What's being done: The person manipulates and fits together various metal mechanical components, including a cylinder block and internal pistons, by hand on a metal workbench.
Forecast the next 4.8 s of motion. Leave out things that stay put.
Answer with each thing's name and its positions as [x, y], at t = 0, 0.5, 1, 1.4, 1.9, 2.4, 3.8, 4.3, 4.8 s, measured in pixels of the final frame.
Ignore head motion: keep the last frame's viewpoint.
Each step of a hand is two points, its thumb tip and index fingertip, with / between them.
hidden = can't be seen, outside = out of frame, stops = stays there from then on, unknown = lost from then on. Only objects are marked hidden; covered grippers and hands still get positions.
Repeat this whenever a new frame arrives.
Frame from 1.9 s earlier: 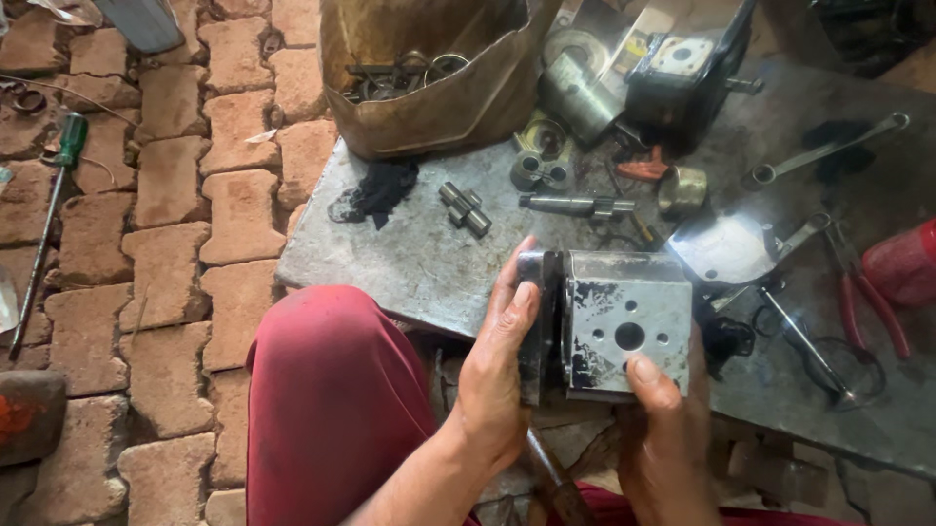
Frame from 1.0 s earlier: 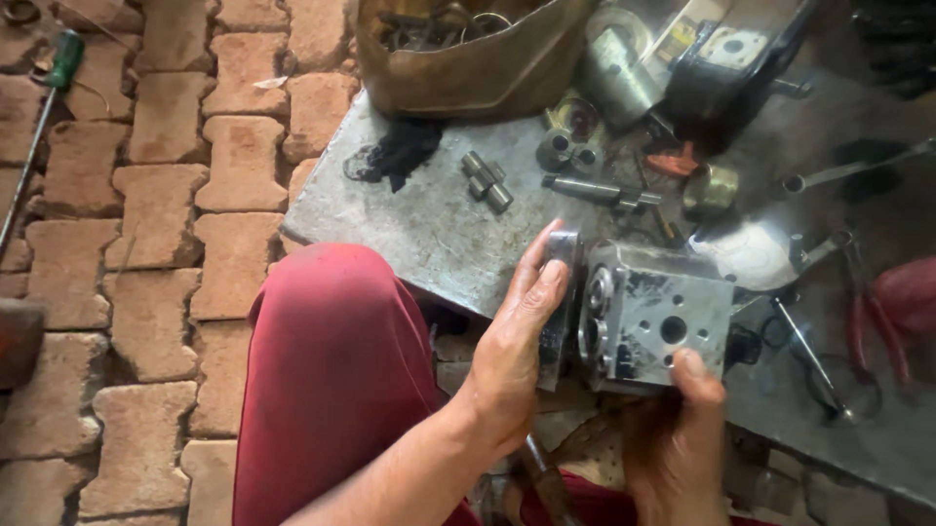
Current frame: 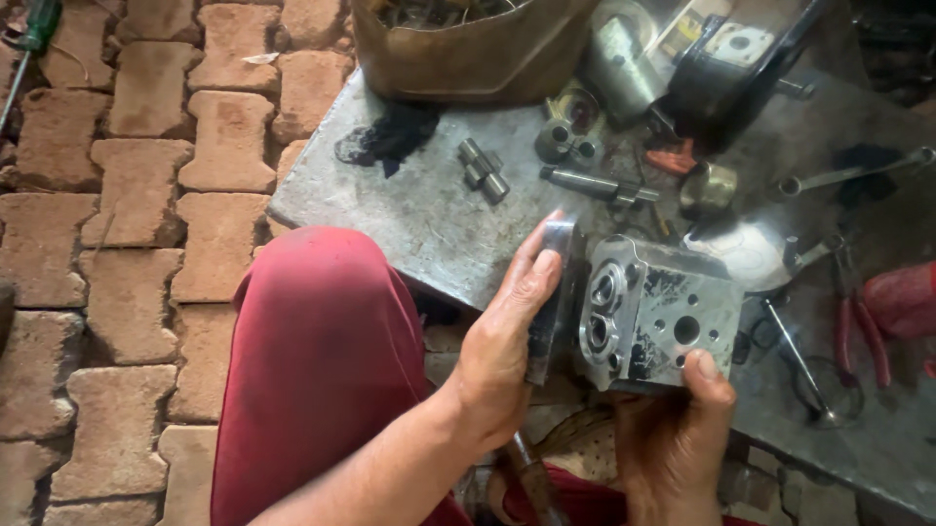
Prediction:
square metal cover plate: [551, 300] [563, 302] [548, 293] [556, 284] [628, 277] stops
aluminium pump housing block: [660, 317] [681, 319] [692, 330] [698, 333] [616, 299] [581, 336] [475, 331] [473, 308] [533, 342]
wooden-handled hammer: [529, 473] [529, 473] [529, 473] [529, 473] [529, 473] [548, 477] [508, 424] [502, 451] hidden
metal bearing bushing: [597, 332] [629, 331] [640, 336] [648, 341] hidden hidden hidden hidden hidden
metal bearing bushing: [605, 288] [635, 286] [648, 298] [656, 301] hidden hidden hidden hidden hidden
left hand: [543, 263]/[563, 216] [541, 257]/[562, 248] [530, 262]/[528, 242] [559, 268]/[502, 204] [549, 282]/[603, 270] [514, 315]/[568, 317] [406, 343]/[460, 321] [412, 333]/[462, 295] [538, 410]/[498, 262]
right hand: [700, 354]/[675, 300] [741, 346]/[708, 291] [749, 352]/[706, 310] [758, 364]/[714, 318] [765, 431]/[734, 305] [559, 497]/[580, 439] [480, 440]/[497, 442] [494, 400]/[501, 389] [504, 376]/[470, 388]

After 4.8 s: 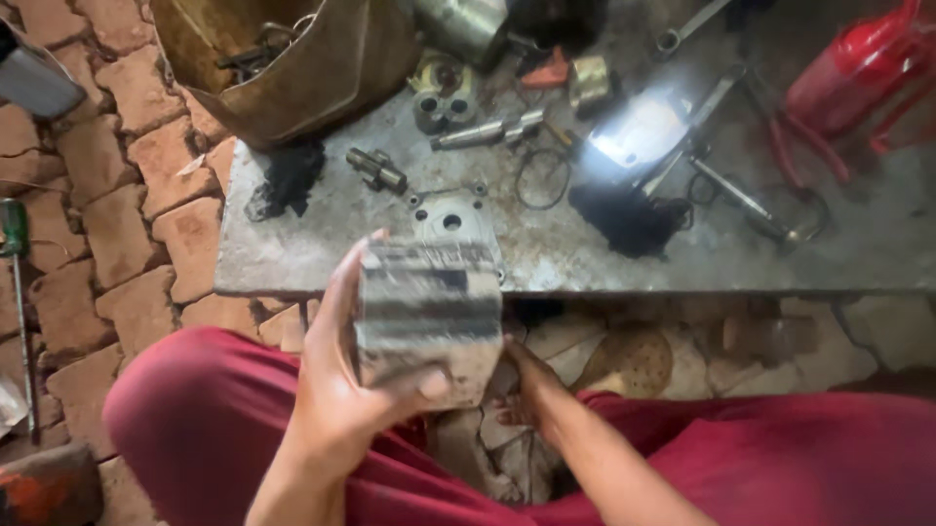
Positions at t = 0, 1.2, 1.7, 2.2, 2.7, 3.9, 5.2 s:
aluminium pump housing block: [430, 321] [504, 365] [508, 368] [509, 384] [524, 372] [504, 338] [534, 360]
metal bearing bushing: hidden [503, 361] [506, 363] [509, 381] [525, 369] [489, 338] [525, 359]
metal bearing bushing: hidden hidden hidden hidden hidden [520, 338] [560, 361]
left hand: [440, 391]/[381, 254] [519, 414]/[498, 292] [519, 420]/[499, 296] [501, 422]/[518, 315] [517, 414]/[520, 313] [475, 295]/[487, 318] [456, 317]/[485, 323]
right hand: [509, 345]/[483, 368] [510, 376]/[497, 337] [509, 378]/[500, 340] [510, 394]/[504, 349] [559, 324]/[531, 313] [551, 333]/[520, 347] [581, 321]/[557, 317]

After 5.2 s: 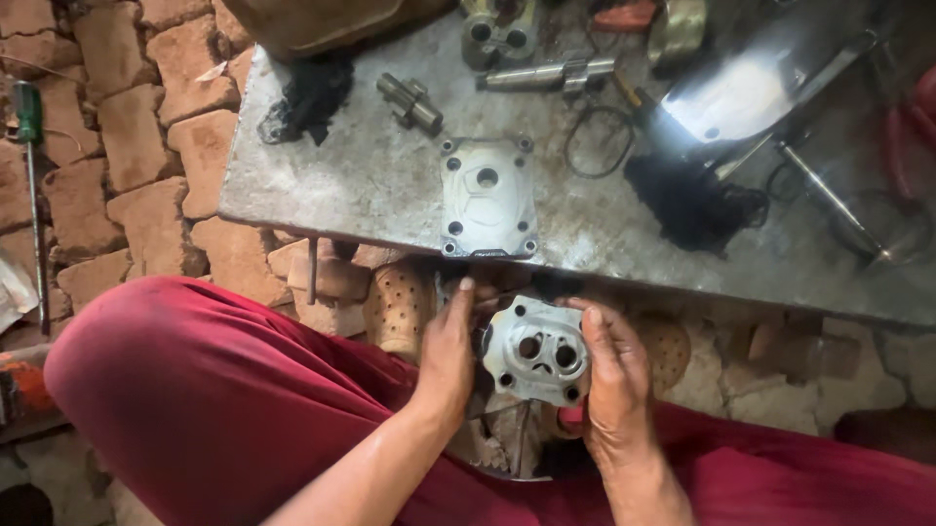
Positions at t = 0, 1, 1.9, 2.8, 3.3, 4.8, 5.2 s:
aluminium pump housing block: [538, 351] [547, 379] [529, 359] [520, 350] [517, 359] [513, 338] [512, 351]
metal bearing bushing: [528, 348] [536, 378] [517, 357] [503, 352] [500, 359] [496, 337] [486, 350]
metal bearing bushing: [566, 355] [576, 379] [553, 360] [537, 356] [536, 364] [530, 343] [521, 355]
left hand: [461, 294]/[491, 302] [508, 326]/[529, 329] [487, 307]/[510, 333] [487, 318]/[486, 275] [485, 281]/[484, 280] [472, 283]/[483, 294] [474, 282]/[480, 297]
right hand: [596, 317]/[569, 308] [596, 327]/[568, 319] [568, 325]/[557, 315] [564, 302]/[549, 291] [564, 287]/[550, 285] [517, 370]/[539, 308] [515, 353]/[544, 295]

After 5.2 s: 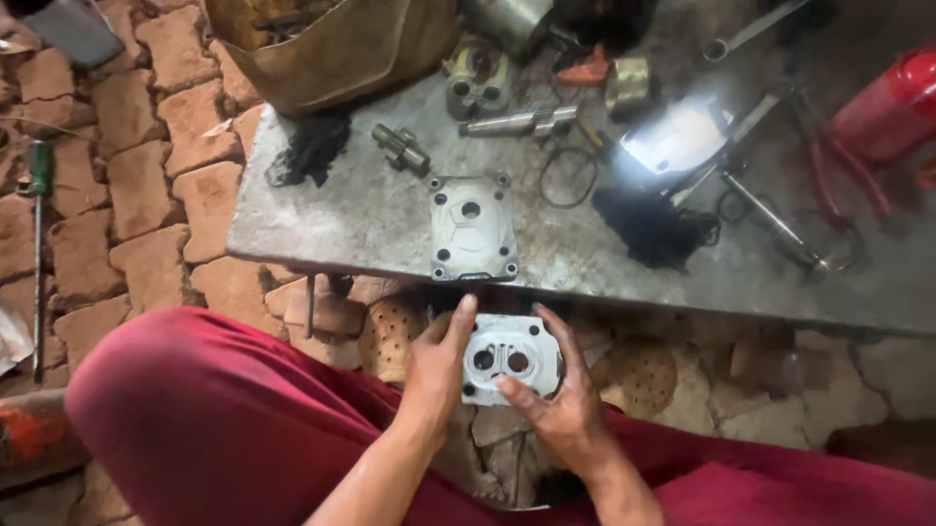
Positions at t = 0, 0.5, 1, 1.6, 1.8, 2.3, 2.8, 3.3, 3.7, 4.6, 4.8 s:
aluminium pump housing block: [509, 358] [507, 357] [510, 347] [508, 373] [500, 373] [490, 376] [500, 386] [505, 350] [513, 357] [561, 331] [571, 349]
metal bearing bushing: [484, 358] [489, 359] [492, 347] [497, 380] [486, 380] [475, 387] [482, 390] [489, 355] [498, 360] [587, 328] [597, 346]
metal bearing bushing: [518, 361] [523, 362] [527, 349] [536, 375] [523, 373] [512, 379] [514, 388] [520, 353] [531, 359] [617, 329] [630, 346]
left hand: [470, 293]/[477, 309] [478, 283]/[476, 296] [472, 305]/[485, 325] [447, 310]/[485, 322] [444, 310]/[481, 315] [437, 314]/[473, 320] [461, 317]/[479, 319] [471, 309]/[494, 330] [479, 296]/[494, 312] [522, 389]/[519, 379] [520, 374]/[528, 365]
right hand: [511, 358]/[536, 303] [554, 315]/[534, 292] [562, 336]/[546, 312] [569, 334]/[537, 313] [558, 333]/[526, 312] [546, 336]/[518, 317] [550, 338]/[521, 324] [550, 338]/[520, 323] [565, 320]/[534, 306] [636, 314]/[591, 302] [648, 318]/[607, 305]

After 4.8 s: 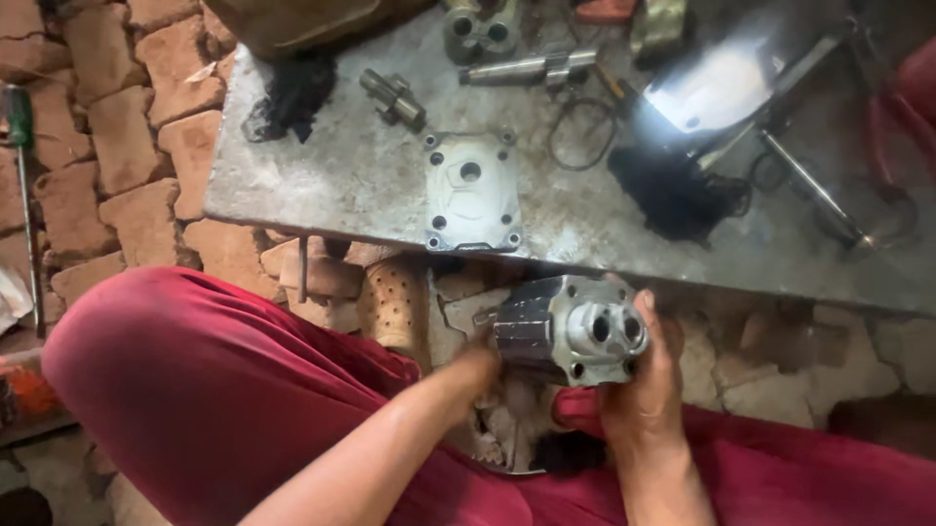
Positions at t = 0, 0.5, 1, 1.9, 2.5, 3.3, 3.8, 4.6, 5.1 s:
aluminium pump housing block: [566, 330] [539, 347] [508, 327] [515, 347] [508, 343] [507, 336] [515, 318] [514, 329] [506, 339]
metal bearing bushing: [594, 327] [536, 349] [493, 329] [497, 350] [491, 348] [490, 340] [502, 319] [506, 327] [495, 338]
metal bearing bushing: [629, 329] [575, 343] [529, 329] [531, 353] [528, 349] [523, 337] [538, 319] [539, 330] [528, 343]
left hand: [514, 351]/[522, 342] [495, 309]/[513, 306] [447, 272]/[486, 286] [454, 250]/[473, 266] [452, 248]/[474, 244] [461, 269]/[463, 278] [453, 302]/[466, 279] [510, 325]/[504, 306] [507, 326]/[505, 304]
right hand: [651, 300]/[607, 283] [600, 307]/[569, 287] [564, 298]/[546, 282] [565, 281]/[540, 285] [576, 265]/[542, 261] [556, 295]/[532, 281] [575, 288]/[548, 272] [573, 297]/[541, 284] [560, 294]/[534, 277]

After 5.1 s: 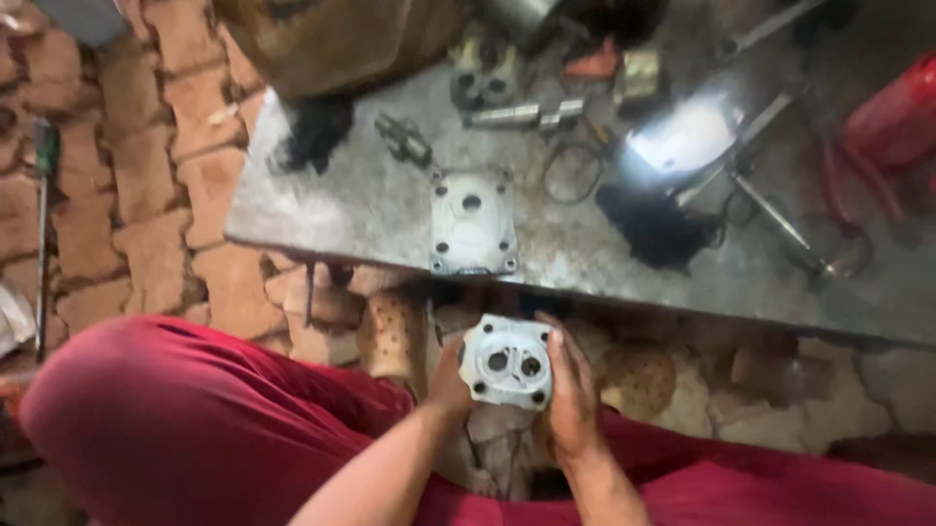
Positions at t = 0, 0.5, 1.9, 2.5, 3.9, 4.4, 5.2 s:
aluminium pump housing block: [507, 362] [513, 357] [524, 345] [517, 351] [503, 347] [488, 361] [489, 339]
metal bearing bushing: [497, 361] [504, 354] [454, 316] hidden hidden hidden hidden
metal bearing bushing: [529, 367] [537, 362] [550, 344] [547, 353] [533, 351] [515, 364] [520, 342]
left hand: [508, 350]/[507, 328] [512, 360]/[507, 334] [486, 373]/[487, 346] [466, 309]/[439, 300] [432, 276]/[404, 266] [393, 308]/[365, 302] [425, 323]/[432, 326]
right hand: [561, 318]/[535, 302] [561, 323]/[538, 307] [530, 355]/[559, 307] [520, 358]/[553, 322] [505, 360]/[537, 327] [489, 371]/[520, 334] [496, 349]/[530, 318]

